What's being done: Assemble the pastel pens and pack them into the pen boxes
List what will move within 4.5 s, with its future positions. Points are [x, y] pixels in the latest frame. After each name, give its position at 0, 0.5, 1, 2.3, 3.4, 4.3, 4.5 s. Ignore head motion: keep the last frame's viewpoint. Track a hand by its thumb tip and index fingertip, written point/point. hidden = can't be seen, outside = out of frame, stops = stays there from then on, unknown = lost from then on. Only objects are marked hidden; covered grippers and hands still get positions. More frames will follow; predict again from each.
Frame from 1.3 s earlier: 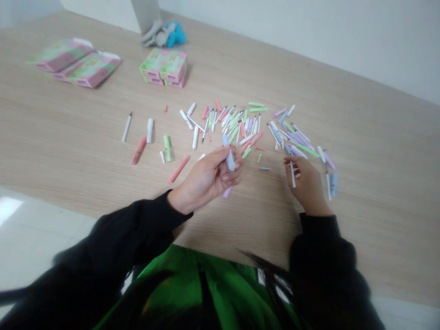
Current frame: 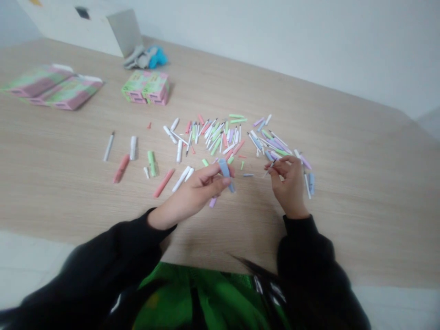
light blue pen rear barrel: [225, 172] [231, 184] [229, 181] [214, 147] [190, 141] [194, 144] [194, 144]
white pen refill: [271, 168] [271, 168] [267, 167] [273, 156] hidden [275, 164] [275, 164]
left hand: [234, 180]/[234, 183] [228, 183]/[240, 180] [228, 182]/[236, 179] [217, 135]/[220, 146] [193, 128]/[197, 134] [195, 130]/[201, 140] [196, 134]/[200, 143]
right hand: [270, 169]/[277, 163] [269, 168]/[274, 160] [270, 170]/[270, 164] [266, 162]/[260, 159] [258, 164]/[251, 160] [288, 160]/[284, 158] [273, 159]/[268, 157]

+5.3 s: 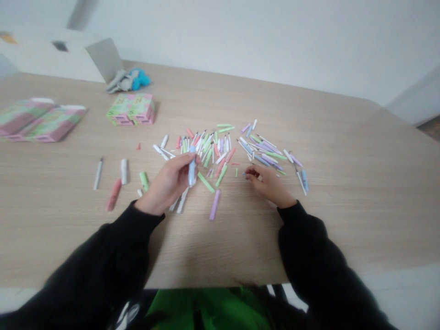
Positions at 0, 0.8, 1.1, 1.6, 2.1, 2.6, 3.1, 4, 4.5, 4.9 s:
light blue pen rear barrel: [192, 167] [206, 173] [189, 161] [200, 168] [207, 176] [214, 181] [225, 187] [225, 189] [225, 189] [227, 206]
small blue pen plunger: [247, 177] [222, 180] [220, 180] [215, 179] [223, 184] [228, 184] [234, 181] [226, 188] hidden hidden
left hand: [196, 153]/[198, 163] [226, 181]/[224, 181] [212, 163]/[203, 169] [219, 171]/[213, 175] [228, 187]/[219, 184] [228, 185]/[218, 192] [228, 186]/[226, 201] [227, 189]/[229, 199] [227, 190]/[229, 199] [227, 208]/[235, 215]
right hand: [247, 176]/[244, 176] [221, 184]/[221, 185] [236, 176]/[236, 176] [242, 174]/[239, 171] [223, 188]/[220, 182] [231, 184]/[229, 185] [238, 181]/[233, 182] [234, 189]/[222, 189] [239, 189]/[230, 191] [250, 179]/[243, 180]

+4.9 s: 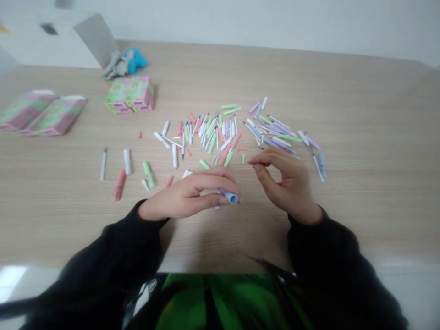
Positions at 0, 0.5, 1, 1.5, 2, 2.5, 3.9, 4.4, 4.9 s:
light blue pen rear barrel: [230, 197] [227, 192] [226, 178] [230, 178] [223, 179] [214, 176] [174, 168] [151, 161] hidden
white pen refill: [277, 156] [277, 156] [276, 151] [268, 157] [234, 169] [226, 163] [183, 139] [153, 129] [138, 139]
left hand: [231, 200]/[240, 207] [228, 198]/[240, 195] [229, 185]/[235, 179] [235, 186]/[241, 182] [232, 175]/[235, 181] [225, 166]/[215, 182] [187, 141]/[184, 163] [154, 131]/[160, 149] unknown
right hand: [258, 166]/[250, 168] [300, 139]/[292, 136] [278, 149]/[274, 151] [258, 151]/[255, 152] [226, 175]/[226, 177] [278, 145]/[272, 140] [277, 131]/[271, 131] [291, 111]/[282, 114] [260, 104]/[254, 109]

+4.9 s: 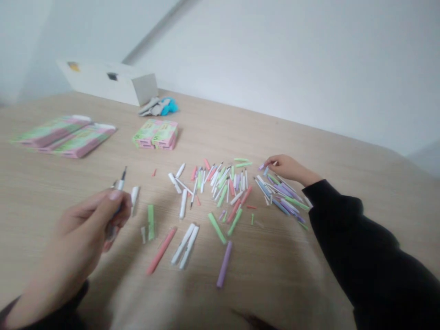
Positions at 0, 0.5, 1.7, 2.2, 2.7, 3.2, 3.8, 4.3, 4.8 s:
white pen refill: [157, 189] [138, 195] [173, 208] [174, 211] [177, 212] [175, 213] [176, 213] [179, 218] [185, 219]
tiny metal pen spring: hidden hidden [184, 195] [183, 201] [187, 199] [185, 202] [187, 203] [184, 213] hidden
right hand: [269, 165]/[263, 167] [232, 160]/[229, 162] [188, 196]/[187, 199] [185, 200]/[183, 201] [191, 201]/[188, 204] [190, 203]/[188, 206] [191, 201]/[188, 205] [186, 214]/[179, 216] [317, 203]/[310, 200]

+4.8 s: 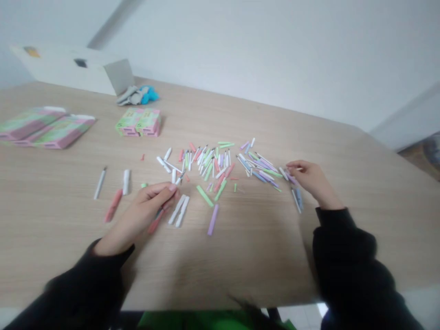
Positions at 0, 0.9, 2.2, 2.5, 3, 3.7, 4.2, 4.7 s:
light blue pen rear barrel: [161, 211] [179, 216] hidden hidden [194, 223] [202, 213] stops
white pen refill: [176, 184] [194, 186] [206, 195] [206, 199] hidden hidden hidden hidden
light blue pen front barrel: hidden hidden [233, 177] [224, 184] [219, 195] [225, 199] stops
left hand: [179, 186]/[174, 205] [195, 190]/[192, 206] [205, 199]/[202, 216] [207, 202]/[202, 219] [211, 214]/[217, 214] [211, 216]/[212, 218] [210, 215]/[213, 213] [211, 213]/[209, 223]

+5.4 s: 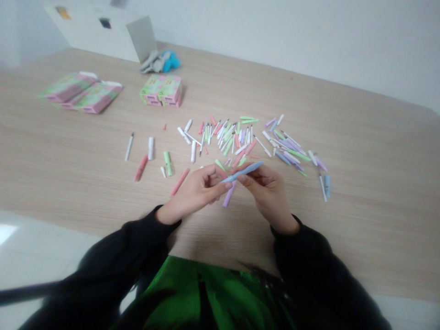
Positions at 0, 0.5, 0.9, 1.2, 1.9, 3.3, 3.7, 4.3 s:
light blue pen rear barrel: [224, 182] [216, 190] [217, 184] [218, 187] [223, 180] [161, 148] [18, 138] [40, 140]
light blue pen front barrel: [247, 170] [246, 170] [244, 172] [242, 174] [245, 174] [174, 137] [31, 126] [54, 131]
left hand: [238, 186]/[227, 186] [229, 174]/[231, 192] [228, 173]/[223, 193] [229, 174]/[227, 193] [231, 181]/[227, 181] [158, 152]/[163, 159] [46, 142]/[46, 151] [58, 143]/[34, 136]
right hand: [235, 176]/[235, 173] [236, 176]/[236, 171] [232, 179]/[232, 173] [231, 179]/[231, 173] [232, 179]/[234, 175] [237, 178]/[239, 157] [238, 178]/[236, 174] [240, 182]/[234, 184]

